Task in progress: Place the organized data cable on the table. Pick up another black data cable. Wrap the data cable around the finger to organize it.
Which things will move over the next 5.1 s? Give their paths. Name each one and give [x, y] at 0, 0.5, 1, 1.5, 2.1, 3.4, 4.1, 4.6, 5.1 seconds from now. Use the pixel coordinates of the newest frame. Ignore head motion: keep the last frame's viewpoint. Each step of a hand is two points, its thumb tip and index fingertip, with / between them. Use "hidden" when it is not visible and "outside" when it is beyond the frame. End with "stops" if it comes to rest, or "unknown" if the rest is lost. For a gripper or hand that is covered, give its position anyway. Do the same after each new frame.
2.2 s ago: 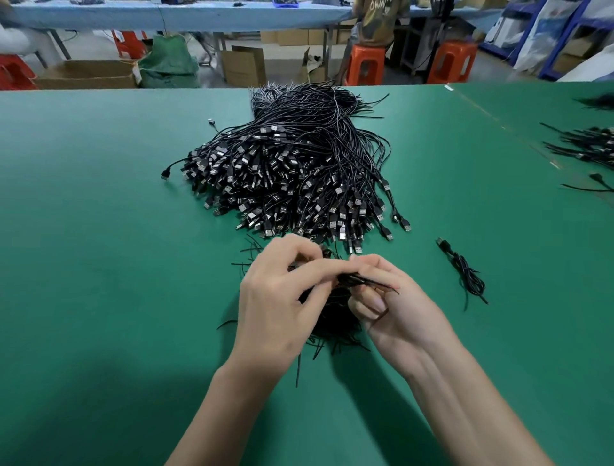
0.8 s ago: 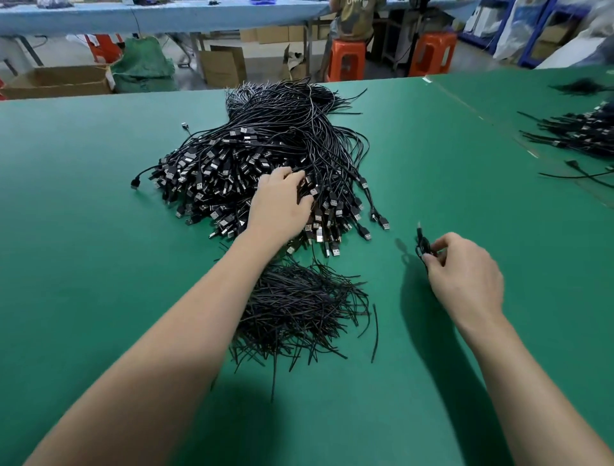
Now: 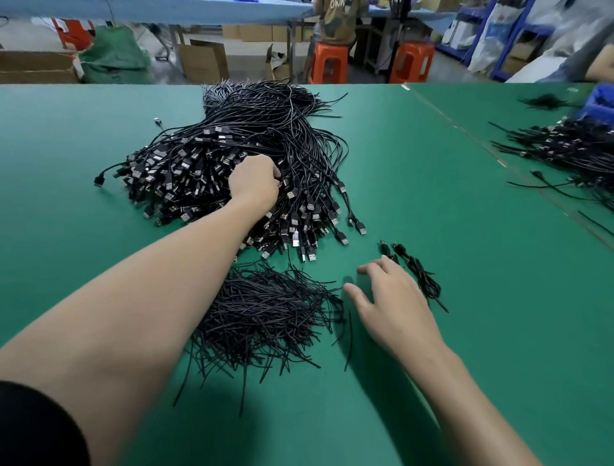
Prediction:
black USB data cable: hidden [288, 208] [287, 241] [387, 224] [345, 254] [300, 304] [300, 328] [281, 280] [277, 288]
left hand: [273, 178]/[276, 174] [281, 232]/[291, 215] [248, 250]/[261, 207] [304, 279]/[316, 277] [287, 274]/[308, 273] [253, 260]/[285, 245] [275, 295]/[271, 300] [263, 249]/[268, 251] [264, 245]/[269, 249]
right hand: [347, 280]/[361, 266] [325, 224]/[292, 242] [282, 216]/[288, 245] [391, 169]/[349, 157] [351, 189]/[309, 210] [281, 275]/[283, 321] [271, 285]/[263, 328] [286, 276]/[278, 286] [272, 283]/[239, 303]

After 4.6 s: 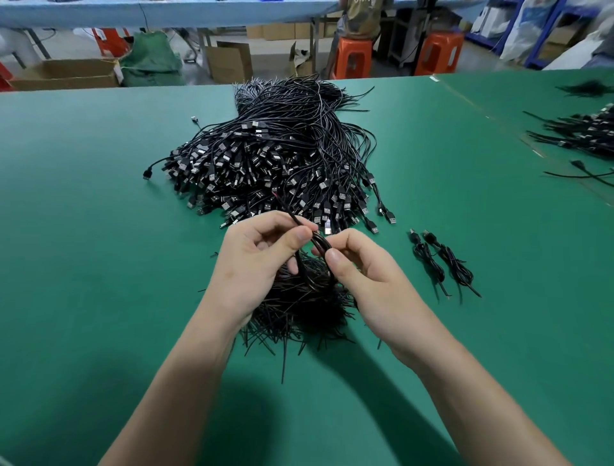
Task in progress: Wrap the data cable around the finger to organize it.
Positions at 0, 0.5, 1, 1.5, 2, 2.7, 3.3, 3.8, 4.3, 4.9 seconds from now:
black USB data cable: [324, 258] [322, 263] [308, 249] [306, 258] [320, 252] [327, 245] [337, 255] [339, 266] [342, 268] [337, 257]
left hand: [308, 229]/[314, 231] [309, 225]/[314, 229] [328, 246]/[333, 240] [313, 243]/[332, 243] [315, 246]/[323, 264] [322, 243]/[327, 273] [339, 245]/[326, 273] [335, 256]/[331, 253] [338, 254]/[339, 270] [333, 254]/[334, 244]
right hand: [328, 254]/[321, 263] [319, 258]/[289, 276] [312, 266]/[311, 279] [316, 272]/[310, 296] [330, 251]/[334, 254] [329, 250]/[317, 267] [339, 240]/[321, 252] [340, 249]/[326, 274] [340, 248]/[336, 286] [341, 252]/[343, 284]

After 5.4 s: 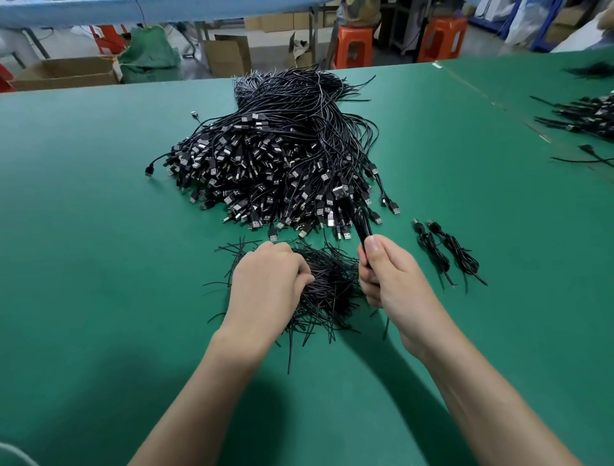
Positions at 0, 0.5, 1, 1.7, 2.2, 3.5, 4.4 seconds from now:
black USB data cable: [366, 238] [348, 242] [343, 242] [334, 246] [337, 257] [330, 272] [340, 249]
black twist tie: hidden [320, 250] [349, 234] [341, 235] [344, 256] [326, 268] [344, 254]
left hand: [314, 266]/[310, 271] [310, 249]/[314, 255] [315, 248]/[340, 242] [330, 249]/[338, 244] [329, 252]/[332, 282] [334, 264]/[343, 272] [336, 258]/[327, 212]
right hand: [367, 239]/[365, 268] [349, 247]/[352, 276] [345, 244]/[346, 274] [334, 242]/[333, 277] [336, 253]/[336, 291] [328, 265]/[334, 267] [347, 242]/[343, 248]

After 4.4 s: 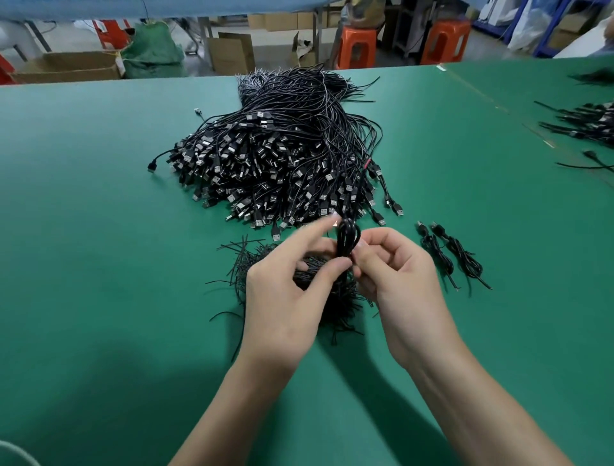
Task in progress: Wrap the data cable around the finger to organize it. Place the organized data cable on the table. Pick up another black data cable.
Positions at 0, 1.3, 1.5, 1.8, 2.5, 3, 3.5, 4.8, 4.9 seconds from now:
black USB data cable: [347, 250] [365, 251] [349, 269] [348, 250] [386, 269] [468, 235] stops
black USB data cable: hidden hidden hidden hidden hidden hidden hidden [374, 243] [390, 241]
left hand: [343, 260]/[336, 213] [349, 265]/[362, 236] [339, 241]/[359, 255] [353, 265]/[338, 226] [349, 256]/[376, 256] [336, 206]/[315, 206] [340, 224]/[334, 239] [358, 216]/[344, 218] [348, 208]/[353, 212]
right hand: [354, 243]/[350, 249] [359, 249]/[359, 246] [358, 243]/[358, 253] [359, 244]/[360, 253] [378, 248]/[368, 244] [407, 256]/[420, 232] [385, 223]/[374, 233] [371, 220]/[348, 269] [388, 206]/[354, 259]

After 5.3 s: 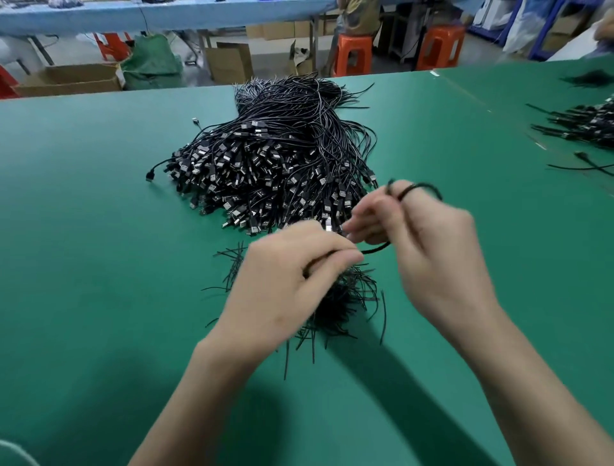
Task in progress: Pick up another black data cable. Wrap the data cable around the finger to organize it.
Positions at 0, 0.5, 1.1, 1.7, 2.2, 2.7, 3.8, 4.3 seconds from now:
black USB data cable: [399, 207] [361, 240] [376, 220] [335, 289] [336, 273] [329, 280] [335, 268] [331, 258]
left hand: [353, 249]/[354, 253] [339, 245]/[366, 262] [336, 268]/[335, 269] [328, 272]/[350, 257] [326, 252]/[322, 264] [330, 250]/[325, 264] [330, 266]/[319, 290] [320, 252]/[343, 274]
right hand: [386, 196]/[364, 216] [387, 200]/[362, 210] [343, 228]/[334, 240] [328, 288]/[305, 314] [334, 270]/[336, 280] [305, 293]/[328, 299] [342, 275]/[354, 274] [338, 264]/[320, 247]

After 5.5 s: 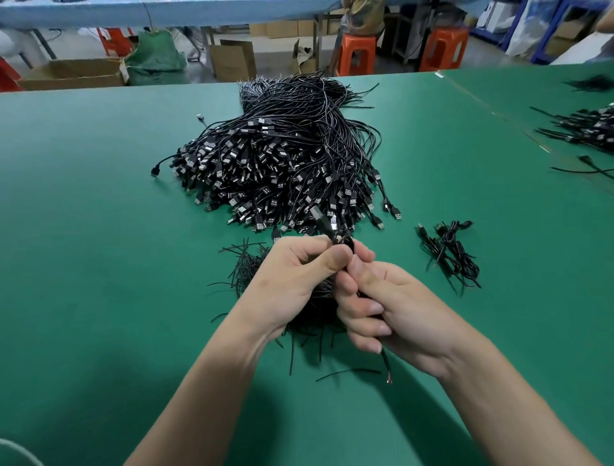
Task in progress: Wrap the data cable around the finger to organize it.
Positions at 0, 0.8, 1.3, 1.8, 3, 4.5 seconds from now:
black USB data cable: [351, 269] [361, 246] [374, 242] [375, 247] [358, 264] [364, 283]
black twist tie: [348, 370] [348, 370] [356, 367] [363, 348] [368, 250] [378, 289]
left hand: [355, 242]/[366, 259] [355, 262]/[350, 255] [341, 345]/[336, 347] [341, 349]/[337, 352] [342, 273]/[353, 268] [362, 284]/[371, 289]
right hand: [342, 256]/[350, 292] [358, 253]/[374, 279] [370, 247]/[382, 274] [370, 252]/[382, 279] [354, 267]/[372, 295] [360, 300]/[365, 322]

